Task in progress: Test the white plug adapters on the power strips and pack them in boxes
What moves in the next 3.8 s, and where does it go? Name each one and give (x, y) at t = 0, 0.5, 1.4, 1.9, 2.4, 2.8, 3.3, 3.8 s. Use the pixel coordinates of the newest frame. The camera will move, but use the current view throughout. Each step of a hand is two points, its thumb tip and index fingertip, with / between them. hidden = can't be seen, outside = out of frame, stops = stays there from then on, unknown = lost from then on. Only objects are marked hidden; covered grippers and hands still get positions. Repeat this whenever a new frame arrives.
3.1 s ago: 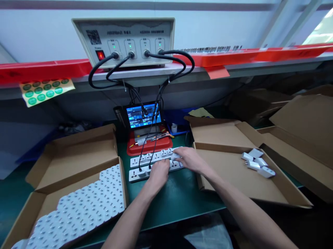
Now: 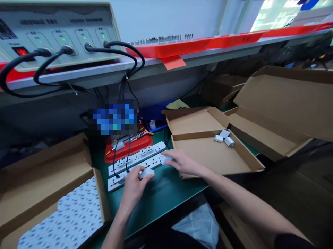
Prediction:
white plug adapter: (147, 173) hidden hidden (148, 164) stops
white plug adapter: (165, 159) (153, 161) stops
white plug adapter: (119, 179) (119, 179) (119, 179) (119, 179) (119, 179) (119, 179) (119, 183) (88, 193)
black test cable: (114, 156) (114, 156) (116, 154) (135, 146) (141, 146) stops
black test cable: (129, 151) (129, 151) (136, 145) (152, 144) stops
left hand: (153, 173)/(148, 171) (145, 166)/(146, 163) (117, 177)/(118, 178) (143, 162)/(144, 166) (145, 162)/(147, 165) (143, 165)/(144, 162) (120, 184)/(122, 177) (92, 186)/(94, 178)
right hand: (167, 162)/(162, 155) (157, 162)/(155, 161) (131, 166)/(133, 165) (154, 159)/(156, 159) (154, 159)/(156, 160) (154, 159)/(156, 160) (153, 160)/(156, 161) (129, 179)/(128, 178)

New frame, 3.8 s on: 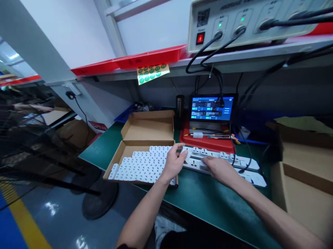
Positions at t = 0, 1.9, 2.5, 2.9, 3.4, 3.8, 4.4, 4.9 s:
white plug adapter: hidden outside outside outside (194, 157) (196, 159) (195, 160) (194, 161)
white plug adapter: hidden hidden hidden outside (218, 169) (204, 162) stops
black test cable: (234, 147) (234, 147) (234, 147) (234, 147) (234, 147) (234, 147) (234, 147) (211, 136)
black test cable: (249, 152) (249, 152) (249, 152) (249, 152) (249, 152) (249, 152) (249, 153) (240, 145)
left hand: (187, 150)/(186, 145) (272, 191)/(302, 191) outside outside (195, 157)/(195, 154) (195, 158)/(198, 157) (219, 164)/(220, 158) (213, 155)/(212, 158)
right hand: (205, 165)/(204, 163) outside outside outside (225, 173)/(221, 169) (213, 165)/(207, 161) (248, 170)/(251, 172) (231, 164)/(231, 166)

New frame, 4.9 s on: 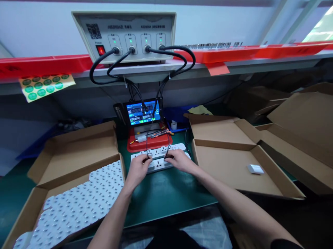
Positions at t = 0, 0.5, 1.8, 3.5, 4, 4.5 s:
white plug adapter: (255, 169) (255, 169) (255, 169) hidden (252, 154) (209, 151)
black test cable: (147, 140) (139, 145) (142, 146) stops
black test cable: (169, 140) (155, 144) stops
left hand: (151, 158)/(152, 161) (140, 163)/(140, 167) (152, 166)/(153, 161) unknown
right hand: (166, 159)/(166, 161) (151, 162)/(151, 163) (170, 163)/(168, 158) unknown

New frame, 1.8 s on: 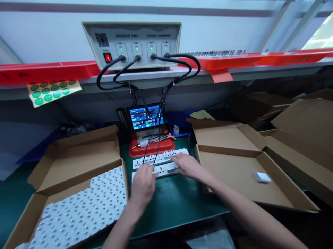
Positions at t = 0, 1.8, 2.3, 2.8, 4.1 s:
white plug adapter: (263, 177) hidden (257, 160) (214, 157) hidden

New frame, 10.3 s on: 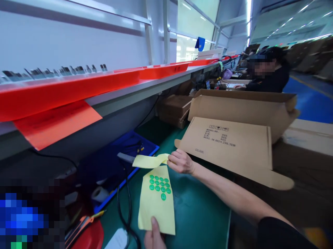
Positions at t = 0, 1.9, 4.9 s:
right hand: (168, 161)/(169, 163) outside unknown

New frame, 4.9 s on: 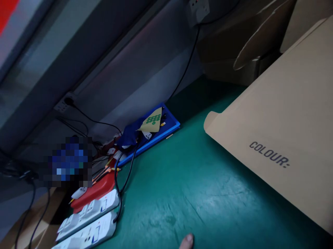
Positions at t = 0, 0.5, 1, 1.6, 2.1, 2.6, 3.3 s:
red tray of white adapters: hidden (25, 66) (25, 66) (25, 66) (18, 68) outside outside

